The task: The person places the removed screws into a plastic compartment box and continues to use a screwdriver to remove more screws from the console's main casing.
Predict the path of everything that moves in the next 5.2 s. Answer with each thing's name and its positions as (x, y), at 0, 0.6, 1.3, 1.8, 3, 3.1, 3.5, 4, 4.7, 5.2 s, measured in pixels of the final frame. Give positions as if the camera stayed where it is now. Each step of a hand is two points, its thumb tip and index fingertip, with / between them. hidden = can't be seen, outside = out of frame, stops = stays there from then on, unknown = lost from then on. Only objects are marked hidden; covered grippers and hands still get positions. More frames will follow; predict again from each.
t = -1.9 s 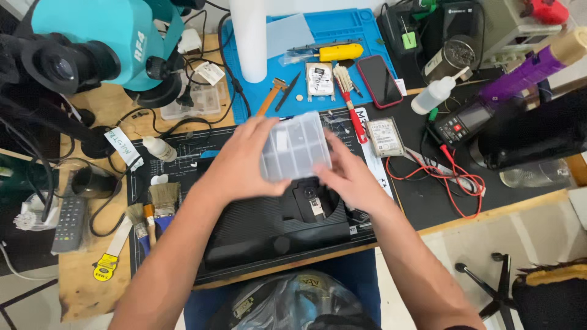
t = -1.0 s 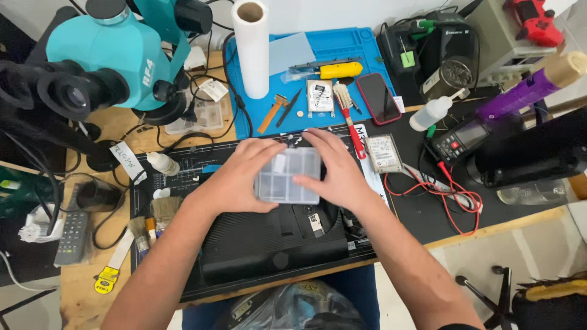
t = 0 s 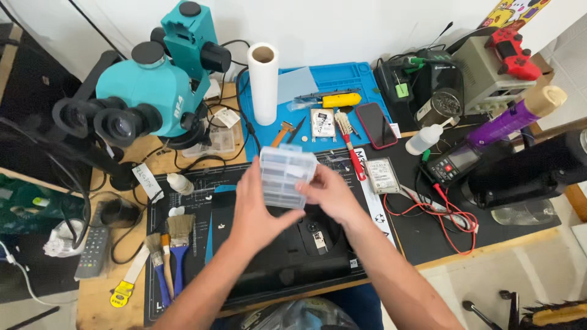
clear plastic compartment box: (286, 177) (285, 164) (292, 160) (284, 156) stops
left hand: (304, 212)/(254, 155) (298, 203)/(254, 137) (282, 189)/(276, 128) (280, 131)/(282, 122) (266, 133)/(265, 131) (266, 134)/(266, 131) (262, 149)/(251, 126) (261, 208)/(254, 189) (231, 207)/(226, 192) (213, 207)/(212, 195)
right hand: (292, 184)/(299, 175) (291, 184)/(302, 185) (310, 164)/(313, 171) (305, 162)/(317, 173) (304, 164)/(317, 170) (302, 165)/(318, 176) (322, 158)/(329, 167) (357, 198)/(358, 192) (325, 217)/(335, 202) (318, 171)/(319, 165)

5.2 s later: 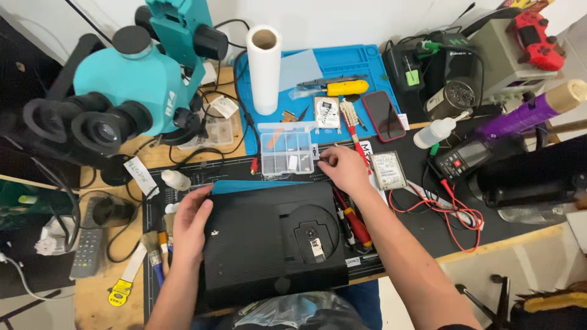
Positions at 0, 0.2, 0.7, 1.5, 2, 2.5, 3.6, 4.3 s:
black game console: (275, 244) (276, 243) (275, 244) (272, 243) (250, 251) stops
black and silver precision screwdriver: (345, 225) (345, 225) (345, 225) (345, 225) (345, 225) (344, 217) (331, 179) (308, 165)
red and yellow screwdriver: (354, 223) (354, 223) (354, 223) (354, 223) (354, 223) (353, 212) hidden (366, 216)
left hand: (210, 203)/(209, 190) (214, 205)/(210, 192) (219, 210)/(214, 196) (219, 225)/(203, 202) (197, 234)/(183, 205) (194, 236)/(179, 210) (239, 195)/(237, 174) (258, 178)/(260, 167)
right hand: (320, 164)/(322, 157) (319, 163)/(320, 159) (280, 152)/(281, 151) (316, 249)/(334, 217) (297, 265)/(312, 222) (345, 228)/(351, 220) (337, 187)/(337, 182) (306, 172)/(312, 163)

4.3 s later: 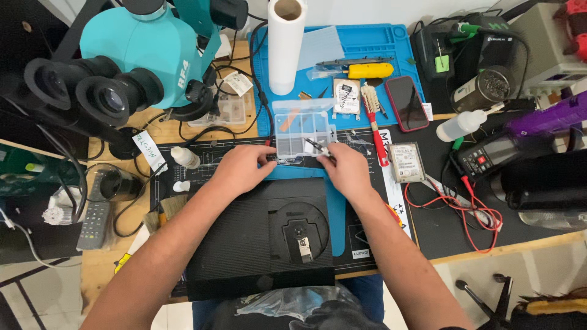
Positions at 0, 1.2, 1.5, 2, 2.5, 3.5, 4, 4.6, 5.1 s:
black game console: (260, 238) (260, 238) (260, 238) (260, 238) (260, 238) (259, 235) (261, 237) (275, 225) (276, 236)
black and silver precision screwdriver: (325, 152) (345, 169) (343, 189) (345, 176) (323, 133) (341, 197) (332, 219) (367, 208) (370, 218)
left hand: (272, 162)/(275, 150) (303, 171)/(303, 166) (316, 191)/(318, 188) (305, 203)/(311, 195) (276, 239)/(283, 232) (199, 220)/(184, 197) (206, 233)/(185, 203) (220, 217)/(201, 185) (212, 223)/(200, 194)
right hand: (321, 159)/(327, 149) (325, 179)/(330, 170) (321, 193)/(327, 186) (329, 176)/(330, 176) (317, 136)/(320, 127) (325, 209)/(332, 200) (321, 234)/(330, 237) (350, 228)/(363, 226) (349, 236)/(368, 235)

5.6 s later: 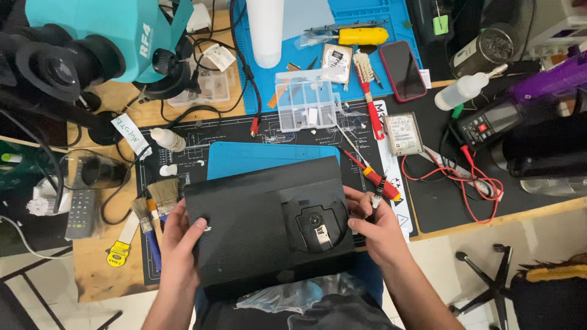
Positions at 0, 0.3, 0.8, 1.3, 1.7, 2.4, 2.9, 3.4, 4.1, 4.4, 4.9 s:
clear plastic compartment box: (306, 104) (306, 104) (306, 104) (307, 104) (314, 117) stops
black and silver precision screwdriver: (376, 199) (373, 201) (365, 185) (315, 125) (358, 105) (313, 57) (369, 142) (368, 158) (379, 172) (349, 200) (348, 203)
left hand: (201, 220)/(190, 198) (209, 228)/(205, 206) (205, 226)/(203, 206) (208, 222)/(205, 203) (209, 221)/(207, 202) (209, 222)/(206, 200) (260, 202)/(256, 172) (319, 137)/(326, 132) (236, 189)/(229, 167) (209, 228)/(181, 199) (213, 228)/(189, 200)
right hand: (350, 223)/(372, 216) (348, 225)/(367, 220) (346, 202)/(344, 192) (323, 132)/(321, 126) (354, 115)/(358, 116) (323, 53)/(321, 51) (379, 149)/(378, 138) (378, 164)/(377, 154) (385, 186)/(378, 181) (335, 221)/(338, 198) (332, 224)/(335, 201)

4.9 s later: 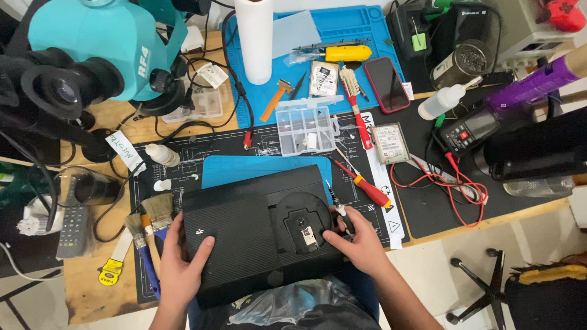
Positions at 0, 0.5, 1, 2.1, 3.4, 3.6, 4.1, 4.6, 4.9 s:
black game console: (264, 234) (263, 233) (264, 233) (271, 220) stops
black and silver precision screwdriver: (341, 211) (342, 213) (342, 219) (355, 158) (334, 160) (333, 160) (331, 159) (331, 156) (336, 158)
left hand: (208, 240)/(184, 213) (207, 240)/(184, 214) (207, 240)/(183, 215) (220, 219)/(196, 191) (295, 161)/(290, 133) (301, 151)/(301, 142) (296, 147)/(298, 140) (289, 153)/(290, 152) (294, 143)/(292, 148)
right hand: (326, 231)/(329, 209) (326, 233)/(330, 217) (323, 235)/(337, 236) (365, 169)/(359, 161) (350, 171)/(346, 161) (349, 169)/(344, 160) (348, 168)/(341, 158) (345, 167)/(340, 155) (350, 169)/(346, 157)

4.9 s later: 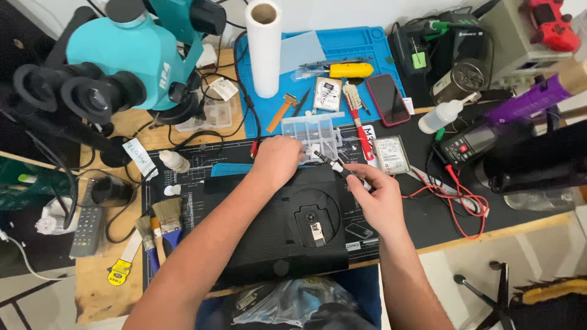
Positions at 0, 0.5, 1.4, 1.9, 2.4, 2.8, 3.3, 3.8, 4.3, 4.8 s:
black game console: (275, 226) (275, 226) (273, 225) (272, 226) (271, 221) (260, 227) (249, 234) (261, 216) (241, 205) (235, 204)
black and silver precision screwdriver: (338, 168) (337, 169) (387, 249) (352, 230) (358, 231) (363, 232) (328, 196) (353, 224) (327, 221) (335, 200)
left hand: (298, 154)/(297, 158) (257, 123)/(258, 113) (224, 244)/(201, 213) (215, 243)/(201, 212) (269, 281)/(261, 256) (285, 286)/(300, 249) (278, 292)/(270, 264) (237, 271)/(254, 250) (213, 257)/(183, 233) (217, 242)/(179, 225)
right hand: (351, 179)/(347, 167) (350, 180)/(347, 169) (379, 219)/(378, 240) (339, 237)/(346, 239) (338, 236)/(348, 236) (344, 236)/(334, 233) (317, 205)/(295, 163) (327, 234)/(332, 195) (308, 221)/(304, 185) (322, 199)/(321, 168)

